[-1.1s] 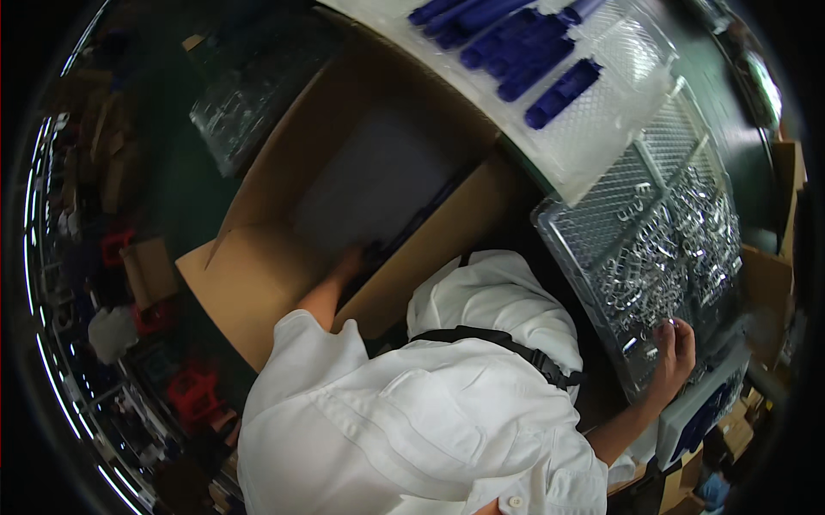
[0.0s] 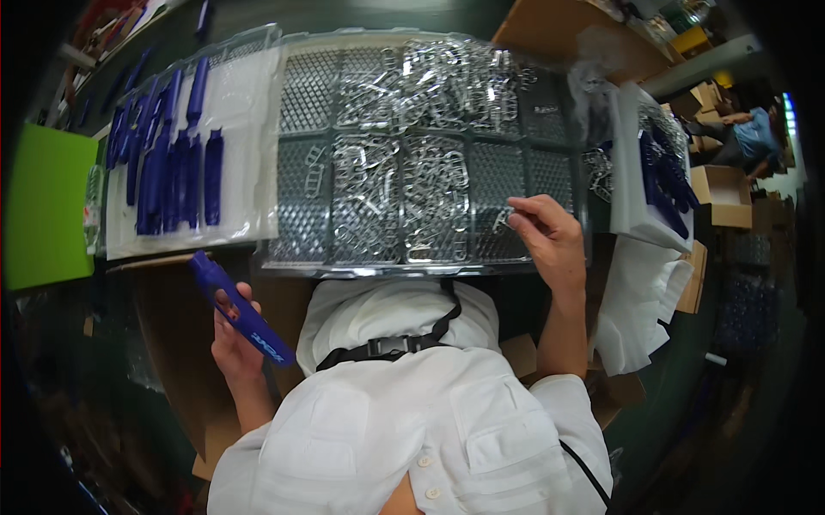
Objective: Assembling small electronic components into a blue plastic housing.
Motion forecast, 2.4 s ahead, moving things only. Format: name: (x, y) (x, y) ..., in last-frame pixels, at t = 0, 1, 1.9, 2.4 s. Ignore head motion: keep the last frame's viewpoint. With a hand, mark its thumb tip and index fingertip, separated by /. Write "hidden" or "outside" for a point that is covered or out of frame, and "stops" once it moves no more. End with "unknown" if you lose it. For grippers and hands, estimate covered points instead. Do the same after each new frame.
blue plastic housing with oval opening and logo: (241, 313) (364, 240) (378, 223) (442, 230)
small silver metal clip: (504, 219) hidden (478, 209) (476, 227)
left hand: (220, 328)/(221, 286) (338, 234)/(379, 206) (388, 238)/(392, 197) (431, 260)/(448, 212)
right hand: (519, 212)/(517, 199) (485, 191)/(481, 179) (500, 212)/(487, 187) (497, 226)/(502, 211)

